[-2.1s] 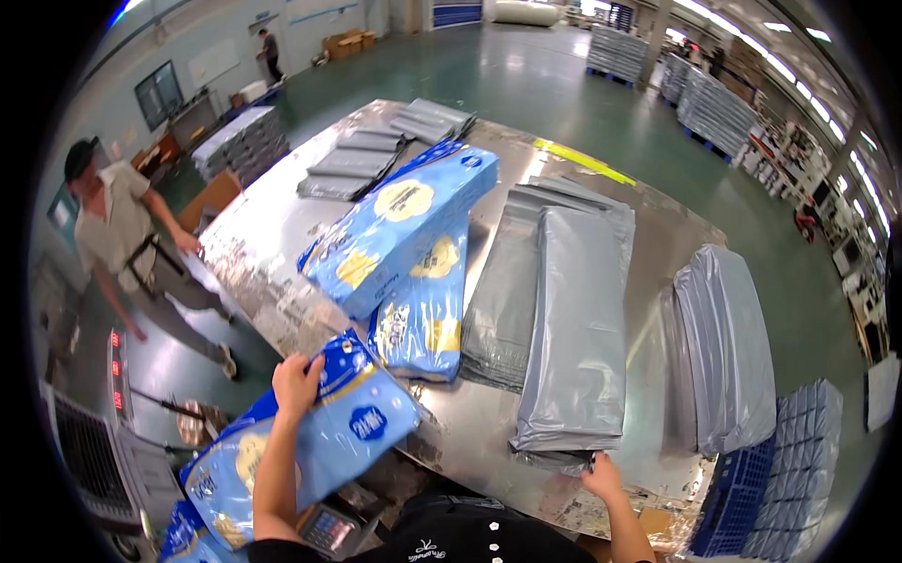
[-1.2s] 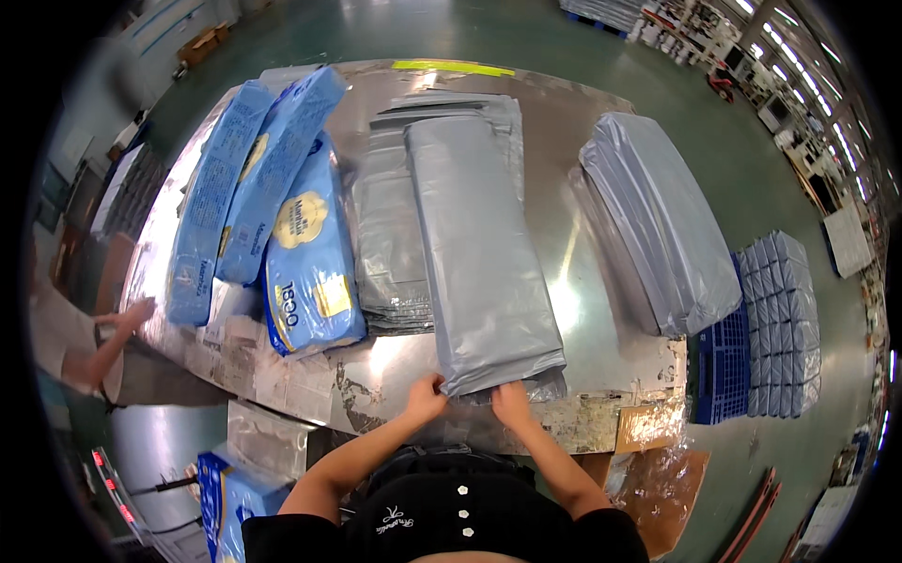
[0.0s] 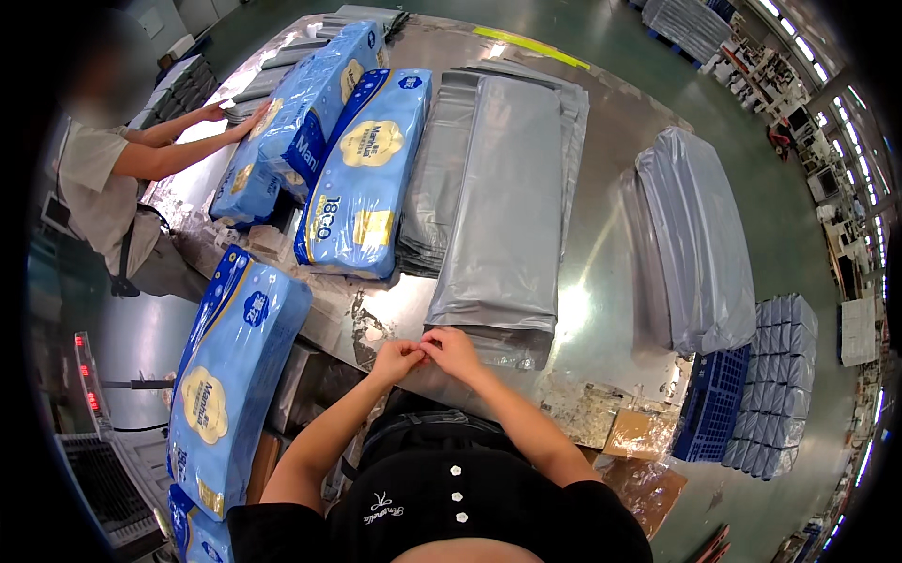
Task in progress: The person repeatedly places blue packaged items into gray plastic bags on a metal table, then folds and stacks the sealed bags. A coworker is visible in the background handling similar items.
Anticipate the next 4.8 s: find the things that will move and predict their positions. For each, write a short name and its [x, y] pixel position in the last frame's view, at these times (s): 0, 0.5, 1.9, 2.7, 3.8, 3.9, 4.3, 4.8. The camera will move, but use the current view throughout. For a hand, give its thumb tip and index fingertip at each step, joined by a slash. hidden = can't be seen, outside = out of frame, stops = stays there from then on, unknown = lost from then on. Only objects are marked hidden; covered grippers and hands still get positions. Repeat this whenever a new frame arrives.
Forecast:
gray plastic mailer bag: [507, 208] [506, 217] [508, 192] [695, 217] [718, 198] stops
blue tissue pack: [230, 377] [230, 377] [230, 377] [230, 377] [230, 377] [219, 350] [242, 354] [662, 112]
left hand: [423, 353]/[426, 354] [404, 358]/[405, 350] [426, 277]/[422, 277] [678, 311]/[662, 264] [190, 293]/[180, 291] [200, 329]/[191, 341] [216, 336]/[207, 367] [287, 103]/[318, 174]
right hand: [424, 344]/[425, 340] [694, 453]/[688, 454] [559, 319]/[563, 317] [753, 347]/[753, 307] [669, 316]/[662, 317] [567, 323]/[558, 326] [324, 428]/[312, 383] [584, 262]/[624, 226]

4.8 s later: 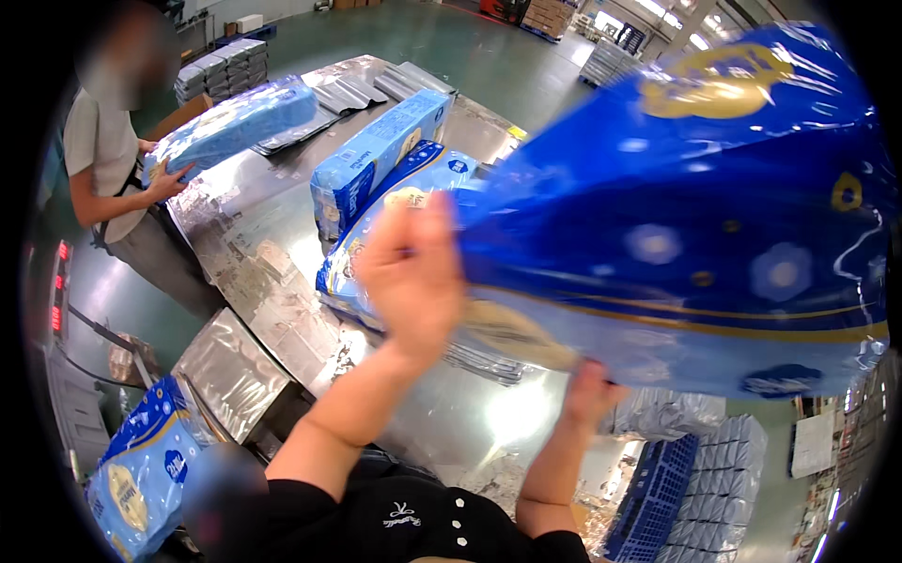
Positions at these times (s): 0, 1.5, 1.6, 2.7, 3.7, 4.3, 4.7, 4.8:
blue tissue pack: [648, 253] [513, 372] [506, 364] hidden hidden hidden hidden hidden
gray plastic mailer bag: hidden [519, 226] [519, 221] [480, 342] [542, 294] [527, 293] stops
blue tissue pack: [148, 472] [148, 472] [148, 472] [148, 472] [296, 241] [403, 184] stops
left hand: [432, 191]/[428, 249] [471, 265]/[476, 261] [471, 259]/[475, 254] [410, 440]/[413, 435] [285, 159]/[260, 178] [437, 398]/[426, 382] [403, 393]/[405, 394] [404, 392]/[408, 393]
right hand: [564, 360]/[599, 338] [555, 354]/[546, 348] [551, 348]/[544, 342] [507, 475]/[509, 467] [509, 457]/[510, 458] [469, 391]/[476, 379] [443, 387]/[444, 383] [428, 384]/[429, 380]

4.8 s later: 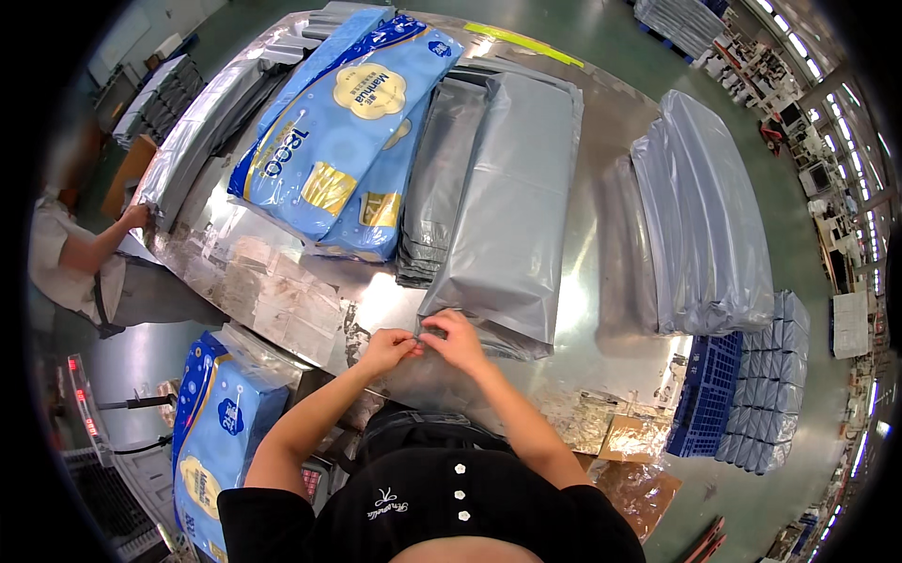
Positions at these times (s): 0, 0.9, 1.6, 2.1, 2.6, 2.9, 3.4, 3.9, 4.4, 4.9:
gray plastic mailer bag: [510, 211] [528, 197] [536, 180] [527, 175] [749, 232] [790, 240] [749, 197] [757, 187] stops
blue tissue pack: [223, 443] [223, 443] [223, 443] [223, 443] [223, 443] [223, 443] [223, 443] [257, 352] [273, 300] [651, 303]
gray plastic mailer bag: hidden hidden hidden hidden [507, 179] [507, 179] [507, 179] [507, 179] [507, 179] [493, 164]
left hand: [413, 342]/[418, 342] [452, 318]/[462, 317] [417, 298]/[416, 295] [452, 235]/[454, 229] [684, 287]/[666, 243] [783, 302]/[763, 269] [640, 281]/[638, 250] [211, 346]/[198, 360] [197, 400]/[212, 420] [472, 221]/[478, 214]
right hand: [431, 331]/[433, 325] [558, 365]/[545, 348] [562, 325]/[567, 320] [557, 264]/[558, 257] [794, 325]/[791, 282] [817, 303]/[804, 291] [734, 297]/[729, 296] [366, 375]/[368, 347] [329, 405]/[355, 301] [680, 309]/[682, 263]

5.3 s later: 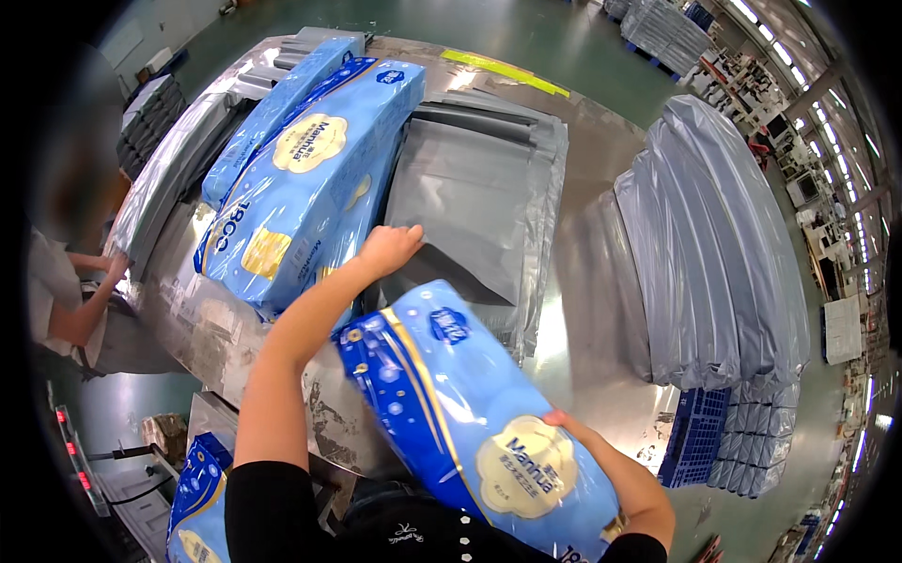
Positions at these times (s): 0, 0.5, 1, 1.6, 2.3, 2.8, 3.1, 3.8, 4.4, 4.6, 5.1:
blue tissue pack: [479, 429] [490, 331] [473, 316] hidden hidden hidden hidden hidden hidden hidden hidden
gray plastic mailer bag: [462, 211] [470, 167] [477, 190] [484, 349] [494, 283] [504, 292] [505, 296] [509, 275] [513, 276] [517, 273] [502, 248]
left hand: [419, 249]/[413, 242] [410, 219]/[415, 214] [412, 248]/[410, 241] [397, 469]/[396, 475] [406, 431]/[410, 433] [406, 410]/[411, 418] [385, 414]/[383, 420] [445, 408]/[452, 393] [422, 366]/[418, 363] [415, 363]/[406, 365] [416, 318]/[418, 313]
right hand: [525, 441]/[513, 420] [529, 311]/[530, 301] [520, 260]/[519, 256] [513, 466]/[515, 448] [431, 418]/[435, 408] [442, 452]/[444, 450] outside [510, 411]/[510, 407] [525, 441]/[532, 429] [546, 427]/[550, 424] [549, 341]/[539, 335]

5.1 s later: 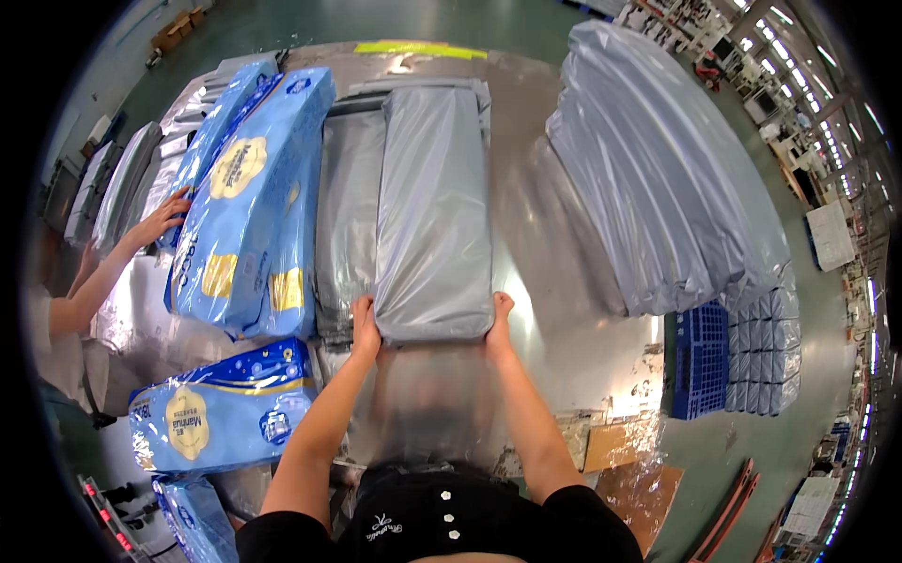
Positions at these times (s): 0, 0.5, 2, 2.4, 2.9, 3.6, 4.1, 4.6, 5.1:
gray plastic mailer bag: [434, 218] [551, 208] [716, 84] stops
blue tissue pack: [223, 411] [223, 411] [223, 411] [194, 425] [236, 497] [497, 397] [553, 374] [457, 397] [418, 306]
gray plastic mailer bag: hidden [385, 224] [385, 224] [385, 224] [385, 224] [385, 224] [394, 205] [392, 191] [413, 143]
left hand: [371, 304]/[374, 299] [450, 300]/[458, 259] [255, 395]/[239, 423] [255, 405]/[249, 436] outside/[390, 536] [465, 388]/[439, 358] [369, 285]/[372, 274] [354, 254]/[347, 246] [363, 208]/[358, 192]
right hand: [504, 296]/[496, 292] [655, 305]/[644, 260] [544, 282]/[541, 274] [293, 376]/[308, 348] [407, 518]/[362, 235] [541, 346]/[554, 319] [610, 402]/[604, 377] [550, 396]/[528, 383] [487, 243]/[490, 234]

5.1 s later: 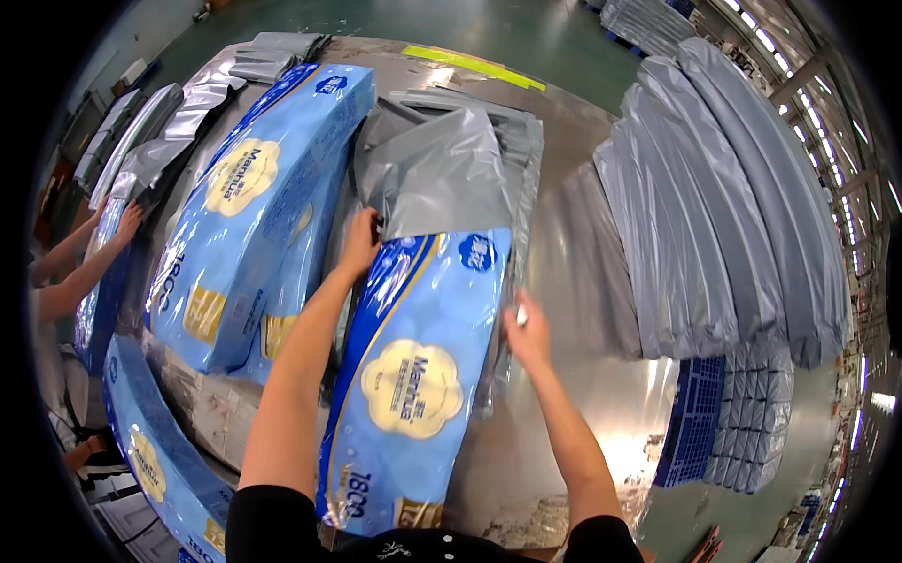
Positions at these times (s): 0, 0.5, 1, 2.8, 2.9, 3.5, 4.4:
blue tissue pack: [416, 373] [396, 465] hidden hidden hidden hidden hidden
gray plastic mailer bag: [440, 176] [427, 298] [411, 403] [420, 350] [420, 350] [414, 324] [411, 300]
left hand: [372, 239]/[369, 221] [348, 391]/[351, 382] [343, 515]/[344, 504] [334, 499]/[321, 483] [334, 497]/[323, 481] [371, 462]/[374, 452] [329, 417]/[332, 416]
right hand: [501, 311]/[505, 299] [474, 449]/[471, 443] [472, 526]/[470, 524] [621, 513]/[621, 509] [635, 516]/[635, 511] [429, 486]/[427, 484] [488, 418]/[490, 419]

